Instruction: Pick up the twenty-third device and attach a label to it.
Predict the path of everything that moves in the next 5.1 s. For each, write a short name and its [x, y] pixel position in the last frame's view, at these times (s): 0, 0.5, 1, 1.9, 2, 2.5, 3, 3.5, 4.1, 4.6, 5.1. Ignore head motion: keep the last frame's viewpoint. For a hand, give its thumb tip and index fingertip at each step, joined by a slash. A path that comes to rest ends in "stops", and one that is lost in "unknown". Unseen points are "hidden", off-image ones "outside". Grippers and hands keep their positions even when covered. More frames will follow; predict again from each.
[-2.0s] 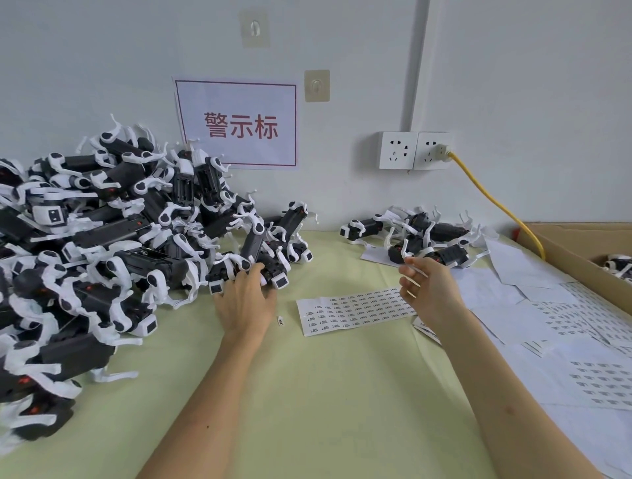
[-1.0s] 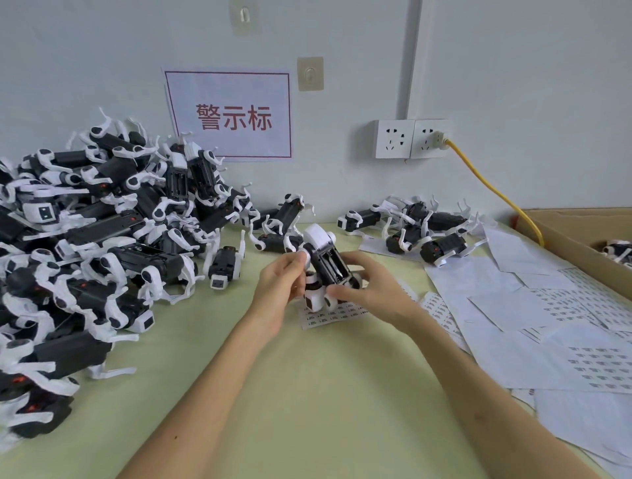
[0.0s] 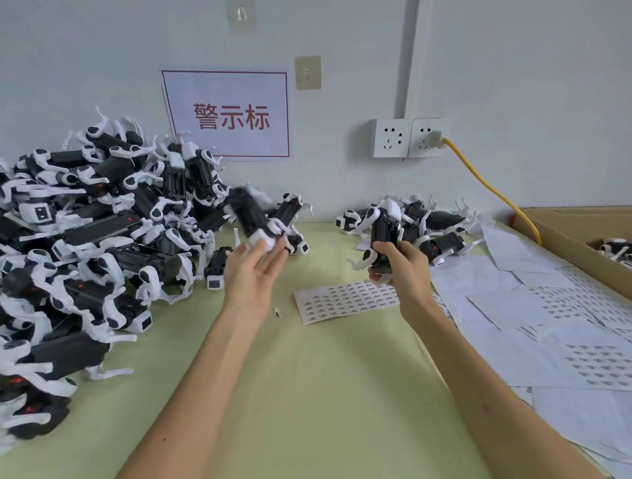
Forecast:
black and white robot dog device: [385, 237] [340, 252] [318, 265] [302, 262] [297, 261] [265, 258] [287, 264] [295, 266] stops
black and white robot dog device: [250, 215] [242, 246] stops
left hand: [268, 242]/[265, 237] [310, 251]/[328, 264] [309, 245]/[336, 255] [279, 240]/[329, 254] [273, 239]/[322, 255] [293, 247]/[298, 256] [317, 263]/[317, 266] [321, 262]/[328, 255] [327, 268]/[333, 261] [326, 266]/[330, 262] [325, 266]/[328, 264]
right hand: [376, 248]/[376, 255] [347, 251]/[343, 269] [326, 261]/[314, 246] [329, 265]/[312, 253] [328, 265]/[313, 257] [325, 306]/[322, 275] [346, 279]/[339, 260] [329, 277]/[331, 266] [330, 280]/[339, 279] stops

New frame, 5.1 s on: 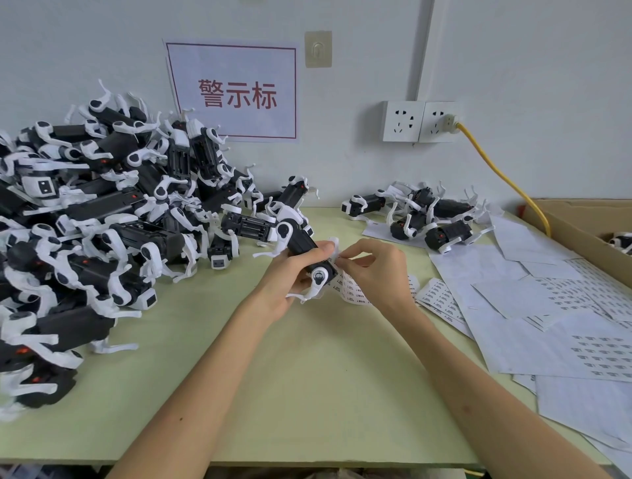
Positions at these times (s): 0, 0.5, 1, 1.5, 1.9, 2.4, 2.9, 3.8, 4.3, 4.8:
black and white robot dog device: [304, 248] [300, 247] [300, 247] [293, 245] [287, 243] [293, 243] [302, 246] [293, 238] [334, 213] [339, 254]
left hand: [331, 249]/[334, 247] [328, 246]/[331, 246] [329, 248]/[330, 248] [324, 243]/[325, 247] [315, 240]/[319, 243] [323, 241]/[328, 238] [333, 247]/[340, 246] [316, 221]/[326, 228] [338, 250]/[341, 249] [334, 241]/[357, 256]
right hand: [339, 263]/[343, 262] [340, 261]/[339, 259] [344, 265]/[339, 265] [346, 267]/[338, 267] [344, 261]/[345, 262] [347, 256]/[346, 251] [344, 250]/[346, 251] [327, 251]/[335, 231] [360, 222]/[370, 214] [359, 227]/[364, 215]

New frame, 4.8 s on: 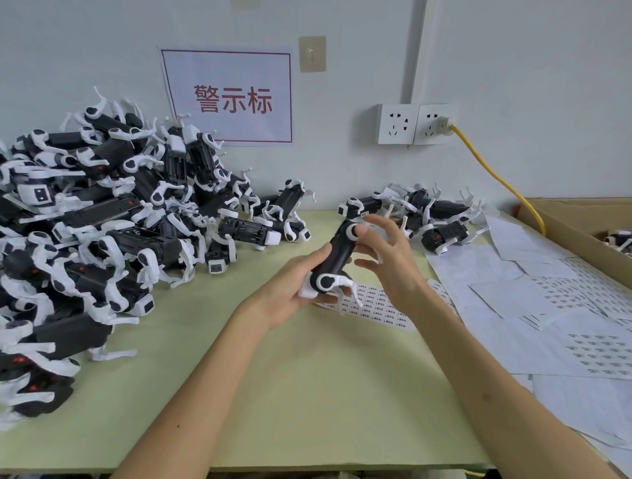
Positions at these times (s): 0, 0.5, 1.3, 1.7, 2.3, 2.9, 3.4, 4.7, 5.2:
black and white robot dog device: [336, 257] [316, 243] [325, 250] stops
left hand: [330, 244]/[354, 259] [313, 235]/[324, 242] [329, 245]/[329, 238] [331, 245]/[329, 238] [332, 248]/[328, 236] stops
right hand: [355, 229]/[360, 218] [352, 240]/[354, 242] [344, 238]/[344, 249] [345, 240]/[345, 249] [344, 240]/[345, 250] [344, 240]/[343, 252] [345, 240]/[343, 253] [345, 241]/[344, 253] [342, 243]/[352, 256]

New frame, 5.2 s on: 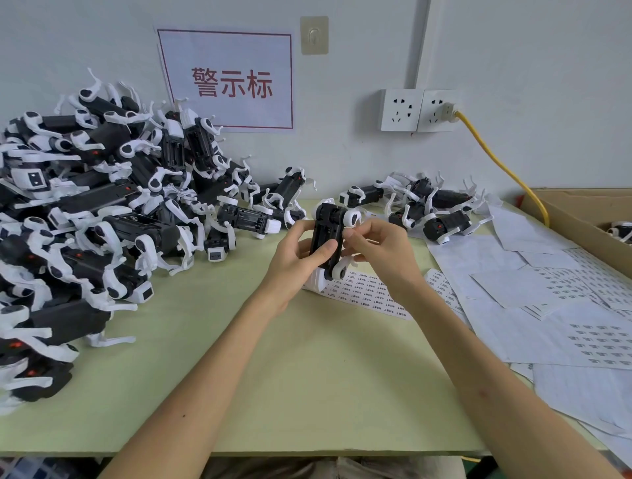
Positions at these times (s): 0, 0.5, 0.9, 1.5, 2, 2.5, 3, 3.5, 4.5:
left hand: [334, 239]/[329, 226] [329, 232]/[331, 227] [333, 234]/[335, 228] [332, 234]/[339, 228] [329, 232]/[345, 228] [324, 230]/[342, 233] [330, 232]/[343, 227] [329, 230]/[344, 224] [327, 230]/[342, 232]

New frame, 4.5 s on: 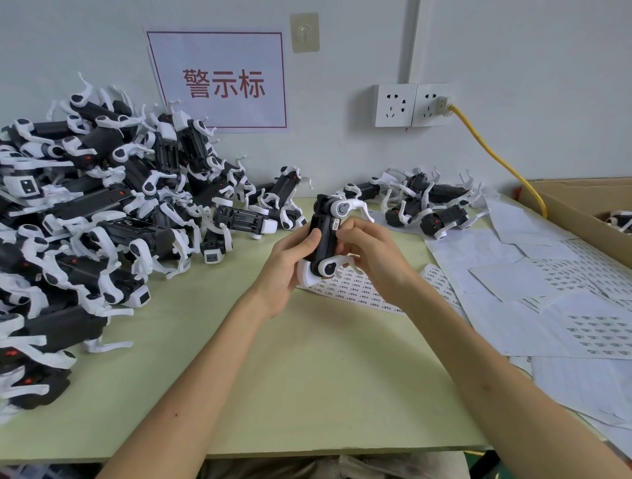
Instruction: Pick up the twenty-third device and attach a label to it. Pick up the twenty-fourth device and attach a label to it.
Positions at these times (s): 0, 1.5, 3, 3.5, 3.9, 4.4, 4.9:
black and white robot dog device: [324, 237] [305, 230] hidden hidden hidden hidden hidden
black and white robot dog device: [139, 236] [139, 236] [139, 236] [130, 236] [185, 221] [351, 221] [348, 228]
left hand: [321, 229]/[337, 230] [302, 223]/[312, 236] [237, 234]/[225, 230] [172, 245]/[196, 246] [237, 239]/[242, 242] [330, 243]/[341, 253] [315, 225]/[334, 236]
right hand: [337, 234]/[345, 245] [341, 240]/[340, 239] [434, 215]/[425, 214] [398, 219]/[390, 221] [379, 229]/[372, 232] [353, 218]/[332, 230] [351, 219]/[340, 238]

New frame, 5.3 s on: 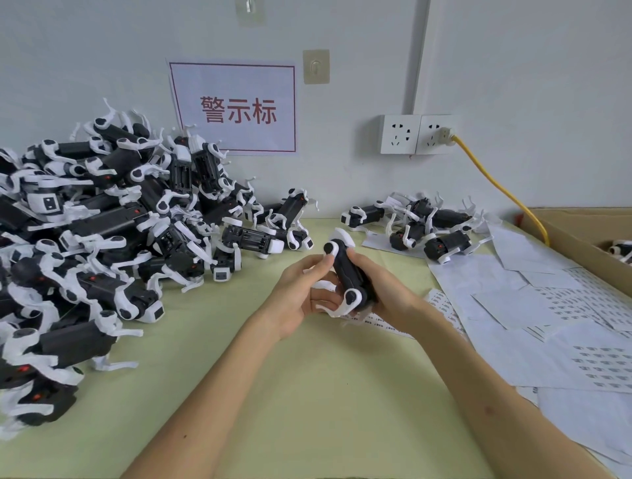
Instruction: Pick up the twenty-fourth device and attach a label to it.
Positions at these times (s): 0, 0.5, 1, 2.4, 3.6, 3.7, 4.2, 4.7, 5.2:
black and white robot dog device: [350, 274] [346, 262] [328, 257] [273, 253] [280, 244] [280, 244] [256, 257] [204, 272] [296, 234]
white sheet of small labels: [362, 313] [362, 313] [362, 313] [358, 302] [345, 312] [345, 312] [332, 310] [327, 321] [359, 331]
left hand: [335, 257]/[339, 266] [332, 250]/[336, 256] [338, 252]/[353, 255] [322, 244]/[326, 250] [329, 263]/[327, 258] [329, 263]/[329, 258] [307, 265]/[301, 265] [236, 248]/[249, 257] [300, 232]/[338, 246]
right hand: [345, 248]/[331, 275] [353, 256]/[332, 263] [343, 253]/[333, 250] [348, 255]/[338, 246] [335, 271]/[334, 266] [334, 272]/[335, 267] [335, 268]/[339, 266] [333, 268]/[336, 240] [319, 269]/[357, 214]

